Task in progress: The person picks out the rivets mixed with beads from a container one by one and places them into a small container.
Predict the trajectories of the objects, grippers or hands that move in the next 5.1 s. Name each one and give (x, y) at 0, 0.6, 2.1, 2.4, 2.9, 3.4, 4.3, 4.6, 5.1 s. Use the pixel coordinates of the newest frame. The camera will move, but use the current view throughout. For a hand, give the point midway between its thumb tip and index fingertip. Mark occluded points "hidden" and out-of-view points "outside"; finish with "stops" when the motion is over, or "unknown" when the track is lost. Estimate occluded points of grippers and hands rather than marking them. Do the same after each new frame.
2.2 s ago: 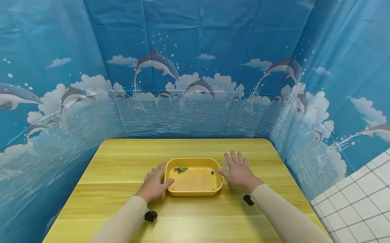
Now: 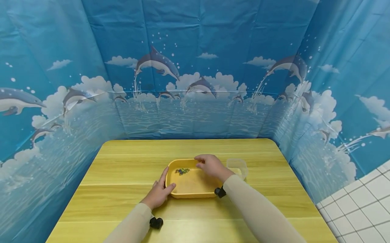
right hand: (201, 161) (198, 163) (195, 173) stops

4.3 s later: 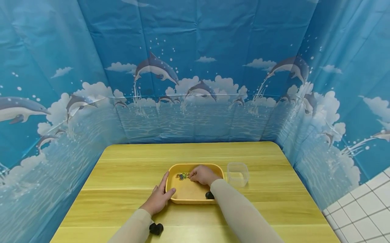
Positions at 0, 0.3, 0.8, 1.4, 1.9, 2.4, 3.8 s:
small metal rivet: hidden hidden (190, 179) (192, 175) (199, 168) (209, 162) (235, 166)
right hand: (196, 179) (196, 179) (197, 178) (199, 175) (205, 166) (215, 160) (241, 165)

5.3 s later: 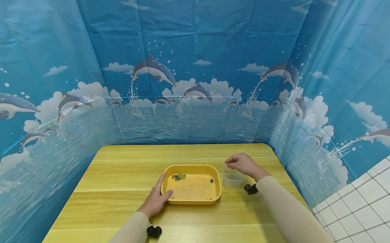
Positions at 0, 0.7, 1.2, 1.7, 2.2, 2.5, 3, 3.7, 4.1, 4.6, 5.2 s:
right hand: (232, 164) (216, 162) (205, 163) (197, 166) (192, 171) (189, 174) (188, 179) stops

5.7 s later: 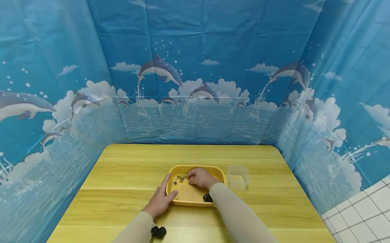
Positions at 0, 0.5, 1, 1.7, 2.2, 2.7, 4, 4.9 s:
small metal rivet: hidden hidden hidden (188, 181) (189, 178) (204, 167) (236, 171) (236, 171)
right hand: (193, 180) (193, 181) (194, 182) (194, 182) (196, 178) (210, 166) (242, 170) (242, 170)

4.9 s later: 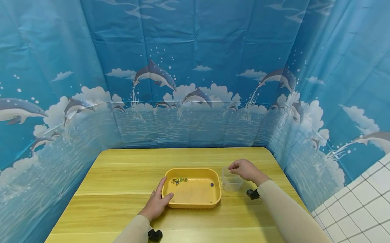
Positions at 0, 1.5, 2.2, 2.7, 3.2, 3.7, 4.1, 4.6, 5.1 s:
right hand: (235, 170) (191, 173) (180, 181) (181, 183) (183, 184) (183, 186) stops

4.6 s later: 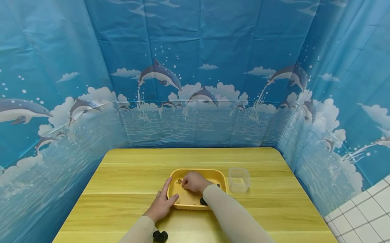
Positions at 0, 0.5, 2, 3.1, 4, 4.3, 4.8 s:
small metal rivet: (183, 187) (183, 187) (183, 187) (185, 184) (200, 173) (209, 171) (219, 171)
right hand: (190, 188) (190, 188) (190, 188) (191, 184) (206, 172) (214, 170) (225, 170)

